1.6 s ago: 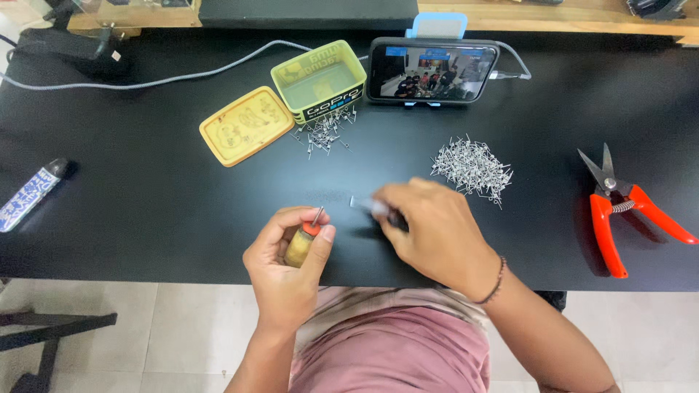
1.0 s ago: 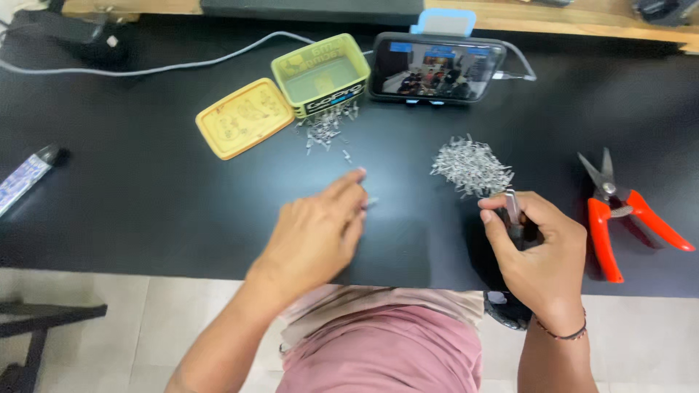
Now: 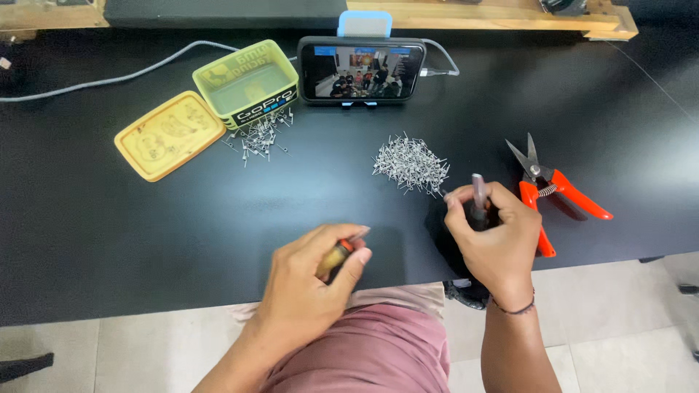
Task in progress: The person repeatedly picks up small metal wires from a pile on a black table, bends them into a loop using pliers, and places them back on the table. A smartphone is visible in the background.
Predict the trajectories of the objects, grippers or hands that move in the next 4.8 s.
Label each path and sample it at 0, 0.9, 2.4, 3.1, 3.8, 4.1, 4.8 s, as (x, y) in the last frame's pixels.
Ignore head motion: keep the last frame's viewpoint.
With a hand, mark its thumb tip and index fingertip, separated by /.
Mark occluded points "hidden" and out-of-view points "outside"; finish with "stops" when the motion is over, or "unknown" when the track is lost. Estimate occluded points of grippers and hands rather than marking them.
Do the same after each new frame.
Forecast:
wooden-handled looping tool with red collar: (335, 257) (320, 254) (288, 258) (289, 257) (296, 244) (304, 236) hidden
black-handled pliers: (479, 204) (402, 238) (369, 254) (368, 247) (370, 247) (372, 248) (379, 246)
small metal wire: (443, 194) (359, 225) (330, 235) (324, 225) (327, 218) (329, 219) (339, 222)
left hand: (364, 253)/(364, 234) (352, 239)/(361, 221) (320, 237)/(322, 244) (325, 243)/(326, 224) (316, 223)/(318, 212) (313, 222)/(319, 216) (325, 228)/(327, 219)
right hand: (456, 198)/(453, 201) (378, 254)/(396, 223) (362, 265)/(355, 232) (358, 254)/(354, 227) (363, 254)/(354, 231) (363, 255)/(357, 231) (371, 253)/(361, 228)

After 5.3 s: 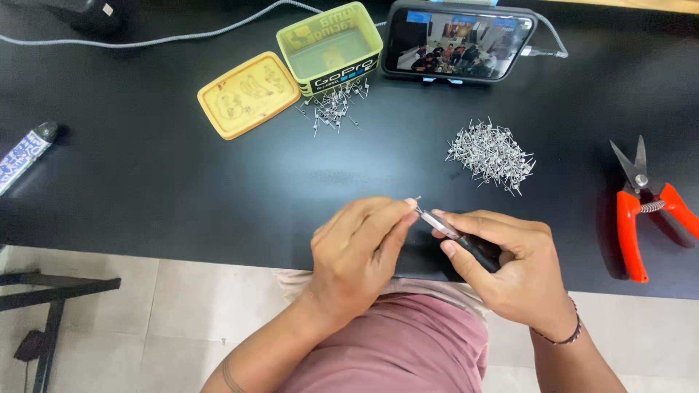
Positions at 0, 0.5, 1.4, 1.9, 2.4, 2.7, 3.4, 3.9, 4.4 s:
wooden-handled looping tool with red collar: hidden (383, 250) (376, 271) (361, 266) hidden hidden hidden hidden (320, 191)
red-handled snips: (647, 200) (647, 200) (647, 200) (647, 200) (678, 260) (465, 257) (454, 254) (526, 261) (609, 211)
small metal wire: (418, 206) (414, 215) (406, 292) (396, 271) (407, 177) (444, 187) (453, 191) (373, 149) hidden
left hand: (407, 214)/(409, 206) (395, 220)/(408, 218) (405, 291)/(399, 250) (396, 275)/(393, 266) (401, 192)/(404, 176) (438, 205)/(444, 197) (442, 210)/(449, 198) (365, 171)/(368, 142) (344, 186)/(340, 163)
right hand: (443, 243)/(435, 217) (443, 246)/(434, 222) (444, 251)/(443, 227) (592, 209)/(675, 174) (693, 286)/(673, 207) (474, 288)/(440, 228) (455, 275)/(433, 242) (544, 298)/(500, 231) (578, 219)/(642, 188)

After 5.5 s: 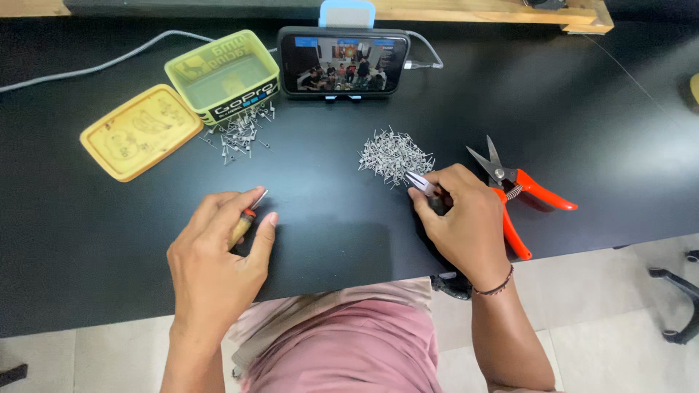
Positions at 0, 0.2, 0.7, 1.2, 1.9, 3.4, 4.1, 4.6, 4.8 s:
wooden-handled looping tool with red collar: (241, 226) (246, 233) (345, 264) (297, 258) (282, 258) (272, 256) (277, 258) stops
black-handled pliers: (434, 195) (440, 195) (431, 235) (383, 239) (362, 254) (360, 252) stops
small metal wire: hidden hidden (378, 233) (342, 228) (322, 231) (315, 226) (318, 224) (321, 221) (324, 220)
left hand: (270, 216)/(262, 191) (276, 221)/(269, 191) (365, 262)/(373, 235) (330, 239)/(345, 221) (320, 242)/(318, 232) (300, 230)/(317, 223) (316, 242)/(316, 223) stops
right hand: (415, 191)/(422, 188) (423, 190)/(424, 192) (378, 239)/(387, 237) (373, 266)/(374, 230) (354, 255)/(349, 235) (352, 255)/(347, 227) (346, 252)/(341, 226) (349, 250)/(344, 220) (349, 254)/(340, 226)

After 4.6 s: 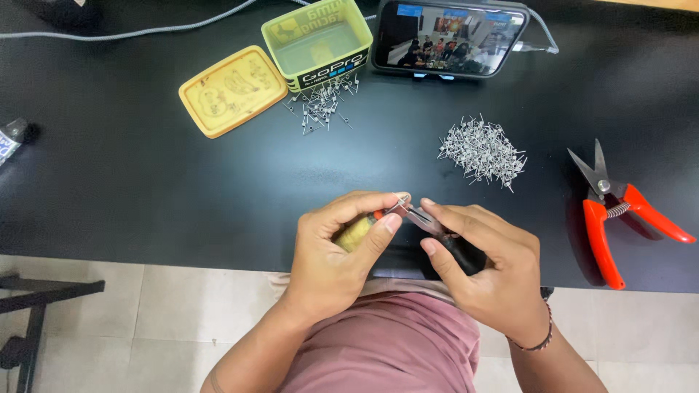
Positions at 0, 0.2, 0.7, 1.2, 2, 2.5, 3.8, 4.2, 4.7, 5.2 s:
wooden-handled looping tool with red collar: (356, 230) (357, 231) (351, 222) (350, 225) (360, 226) (372, 218) hidden (375, 233) (380, 256) (363, 235)
black-handled pliers: (448, 237) (445, 237) (454, 232) (456, 237) (447, 232) (449, 234) (453, 238) (455, 239) (458, 246) (457, 248)
small metal wire: (402, 203) (405, 202) (388, 191) (392, 198) (401, 199) (403, 195) (411, 204) (411, 207) (412, 219) (409, 216)
left hand: (396, 220)/(401, 202) (397, 219)/(402, 202) (384, 211)/(389, 192) (388, 209)/(393, 198) (396, 211)/(402, 194) (391, 200)/(394, 189) (402, 214)/(403, 204) (408, 221)/(404, 208) (395, 229)/(407, 222) (402, 223)/(406, 217)
right hand: (425, 238)/(426, 206) (424, 242)/(418, 211) (434, 236)/(433, 204) (436, 238)/(433, 218) (428, 237)/(426, 212) (433, 241)/(428, 217) (435, 243)/(431, 220) (436, 243)/(430, 222) (437, 247)/(431, 227) (438, 255)/(434, 224)

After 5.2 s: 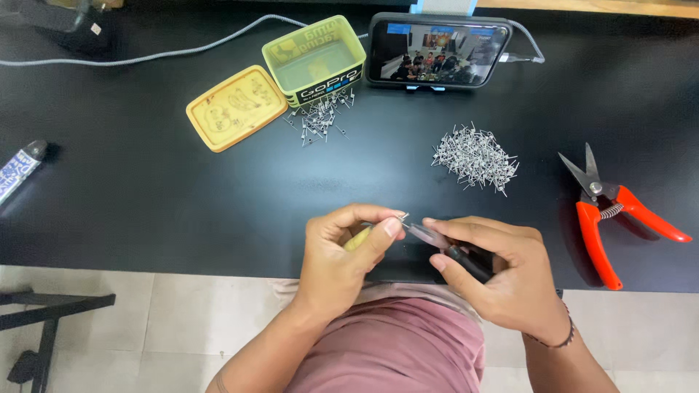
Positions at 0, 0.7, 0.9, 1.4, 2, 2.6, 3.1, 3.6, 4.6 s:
wooden-handled looping tool with red collar: (359, 238) (361, 251) (354, 251) (319, 206) (350, 220) (384, 248) (365, 234) (354, 234) (352, 237)
black-handled pliers: (450, 249) (459, 263) (480, 260) (512, 204) (479, 203) (487, 222) (455, 232) (451, 244) (443, 247)
small metal wire: (404, 219) (406, 240) (399, 241) (276, 132) stops
small metal wire: hidden hidden hidden hidden hidden (438, 215) (415, 213) (398, 212) (397, 219)
left hand: (396, 225)/(400, 220) (399, 243)/(402, 239) (390, 243)/(394, 239) (344, 190)/(295, 128) (379, 211)/(365, 168) (423, 238)/(436, 209) (402, 223)/(418, 206) (391, 221)/(394, 212) (390, 224)/(387, 230)
right hand: (432, 256)/(427, 226) (433, 269)/(435, 240) (455, 266)/(459, 236) (502, 203)/(504, 203) (458, 202)/(474, 201) (440, 219)/(444, 215) (445, 247)/(441, 219) (431, 246)/(429, 220) (425, 255)/(419, 221)

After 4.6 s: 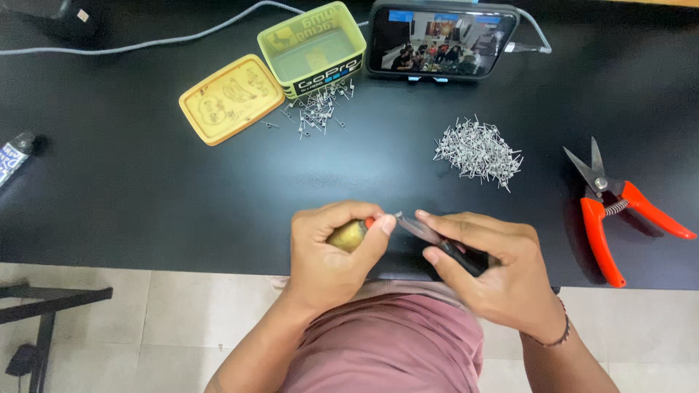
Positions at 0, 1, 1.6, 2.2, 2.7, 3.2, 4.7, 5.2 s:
wooden-handled looping tool with red collar: (349, 234) (349, 233) (369, 212) (354, 230) (367, 251) (354, 233) (408, 265) (394, 264)
black-handled pliers: (443, 243) (440, 237) (441, 233) (445, 237) (448, 240) (447, 240) (536, 231) (503, 222)
small metal wire: (396, 215) (393, 205) (394, 195) (396, 204) (398, 213) (400, 210) hidden hidden
small metal wire: hidden hidden hidden hidden hidden hidden (470, 226) (450, 232)
left hand: (389, 220)/(386, 227) (390, 223)/(392, 203) (377, 196)/(388, 192) (389, 221)/(382, 193) (383, 224)/(395, 218) (390, 212)/(394, 213) (437, 259)/(456, 229) (430, 257)/(441, 229)
right hand: (425, 252)/(419, 216) (419, 239)/(420, 211) (425, 240)/(421, 210) (426, 241)/(421, 213) (428, 244)/(422, 218) (429, 245)/(423, 217) (475, 227)/(489, 229) (450, 233)/(455, 231)

